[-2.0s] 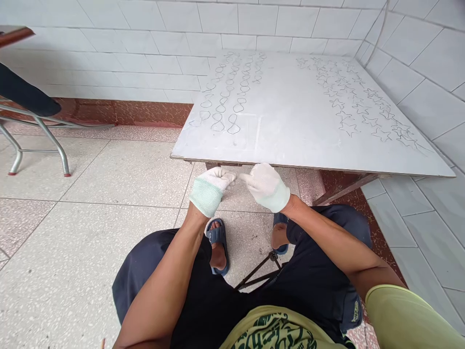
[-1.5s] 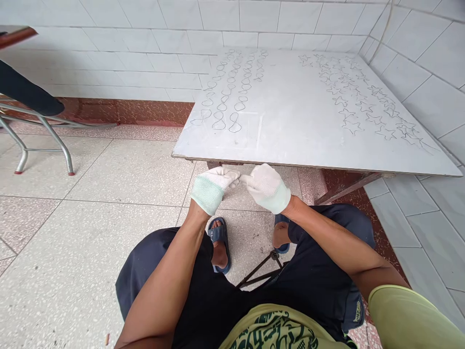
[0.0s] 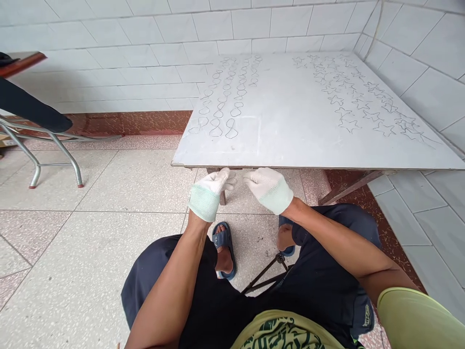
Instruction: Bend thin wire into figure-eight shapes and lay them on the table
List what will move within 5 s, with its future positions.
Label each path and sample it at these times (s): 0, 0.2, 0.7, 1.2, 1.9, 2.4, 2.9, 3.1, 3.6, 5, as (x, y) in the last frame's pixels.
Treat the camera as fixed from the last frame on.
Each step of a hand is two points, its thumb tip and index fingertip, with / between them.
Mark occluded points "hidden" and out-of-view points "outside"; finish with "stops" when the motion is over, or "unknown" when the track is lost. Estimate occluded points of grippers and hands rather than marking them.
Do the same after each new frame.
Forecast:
thin metal wire: (238, 174) (240, 177) (240, 178) (239, 181) (239, 179) (238, 179) (243, 172) (242, 176) (239, 177) (239, 187)
left hand: (231, 170)/(232, 179) (239, 176)/(238, 185) (239, 176)/(238, 184) (235, 168)/(236, 186) (239, 178)/(235, 184) (239, 178)/(234, 184) (241, 177)/(241, 176) (240, 176)/(240, 179) (237, 176)/(236, 183) (237, 183)/(232, 198)
right hand: (247, 177)/(246, 184) (247, 178)/(244, 181) (245, 180)/(243, 188) (244, 184)/(247, 197) (246, 179)/(241, 186) (246, 181)/(242, 184) (250, 174)/(245, 181) (246, 179)/(244, 187) (244, 184)/(240, 188) (242, 188)/(240, 198)

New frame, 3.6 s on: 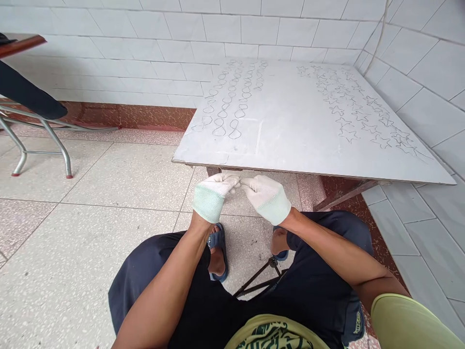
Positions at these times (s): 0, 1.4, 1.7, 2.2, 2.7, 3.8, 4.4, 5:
thin metal wire: (240, 178) (240, 188) (241, 192) (240, 193) (242, 190) (241, 182) (241, 182) (245, 190)
left hand: (238, 177)/(237, 183) (240, 183)/(233, 199) (239, 188)/(231, 204) (243, 195)/(232, 201) (239, 185)/(231, 202) (240, 181)/(240, 191) (251, 187)/(247, 185) (255, 201)/(251, 203)
right hand: (244, 185)/(240, 189) (243, 189)/(240, 199) (243, 192)/(244, 200) (245, 193)/(249, 200) (246, 192)/(252, 200) (253, 187)/(252, 192) (251, 192)/(252, 197) (247, 183)/(248, 192)

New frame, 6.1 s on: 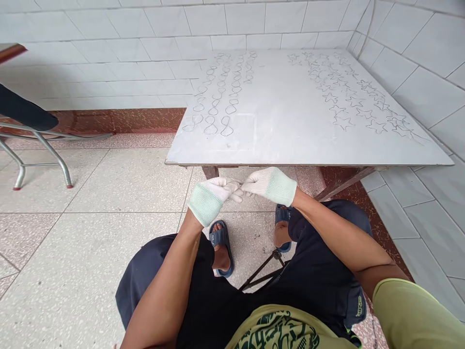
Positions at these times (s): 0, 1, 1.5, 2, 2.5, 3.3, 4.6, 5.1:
right hand: (241, 190)/(246, 194) (241, 180)/(245, 185) (246, 177)/(244, 185) (246, 176)/(246, 185) (241, 177)/(236, 184) (243, 177)/(241, 185) (243, 181)/(239, 188) (244, 176)/(248, 187)

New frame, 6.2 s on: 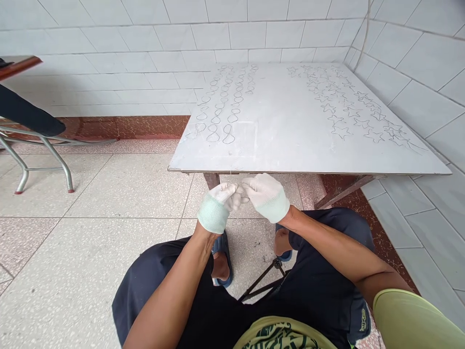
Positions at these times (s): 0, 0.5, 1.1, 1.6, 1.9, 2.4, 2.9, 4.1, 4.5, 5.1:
thin metal wire: (236, 184) (239, 188) (233, 184) (236, 182) (239, 181) (238, 180) (239, 181) (228, 178) (228, 181) (235, 188)
left hand: (240, 182)/(239, 194) (245, 188)/(243, 201) (237, 183)/(235, 205) (241, 183)/(235, 201) (234, 178)/(238, 187) (242, 185)/(240, 184) (241, 185)/(237, 188) (232, 183)/(228, 190) (233, 183)/(229, 192) (237, 188)/(233, 195)
right hand: (246, 184)/(246, 193) (247, 191)/(244, 200) (241, 189)/(239, 192) (244, 185)/(244, 194) (245, 183)/(242, 190) (246, 182)/(238, 184) (244, 185)/(239, 190) (242, 190)/(243, 195) (243, 188)/(242, 194) (249, 192)/(252, 200)

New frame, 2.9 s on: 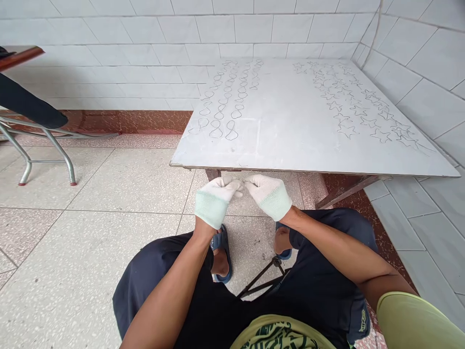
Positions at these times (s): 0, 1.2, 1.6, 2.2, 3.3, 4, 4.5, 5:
thin metal wire: (241, 178) (230, 174) (231, 178) (237, 185) (243, 185) (243, 190) (251, 197) (254, 190)
left hand: (243, 182)/(239, 185) (234, 180)/(230, 187) (235, 179)/(231, 188) (240, 185)/(235, 192) (238, 180)/(235, 184) (242, 183)/(237, 189) (256, 204)/(253, 210) (260, 200)/(253, 204)
right hand: (246, 182)/(241, 187) (244, 187)/(244, 192) (245, 186)/(244, 191) (251, 190)/(254, 197) (257, 184)/(263, 196) (254, 189)/(261, 197) (251, 190)/(254, 196) (253, 177)/(261, 186)

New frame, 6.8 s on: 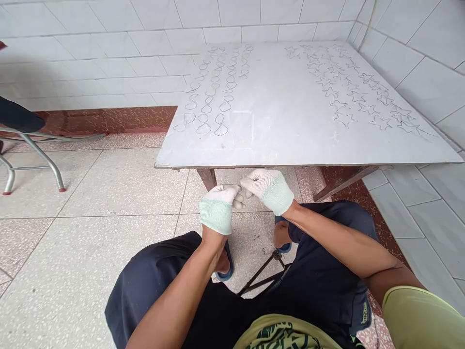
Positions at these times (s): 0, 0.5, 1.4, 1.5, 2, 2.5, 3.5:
thin metal wire: (234, 185) (241, 186) (243, 192) (240, 191) (224, 176) (236, 174) (234, 175)
left hand: (240, 186)/(239, 191) (245, 187)/(239, 194) (246, 192)/(242, 202) (243, 190)/(241, 199) (222, 180)/(223, 186) (231, 184)/(232, 188) (230, 184)/(230, 196)
right hand: (242, 181)/(247, 193) (243, 185)/(253, 194) (243, 181)/(251, 192) (242, 179)/(246, 189) (245, 181)/(245, 183) stops

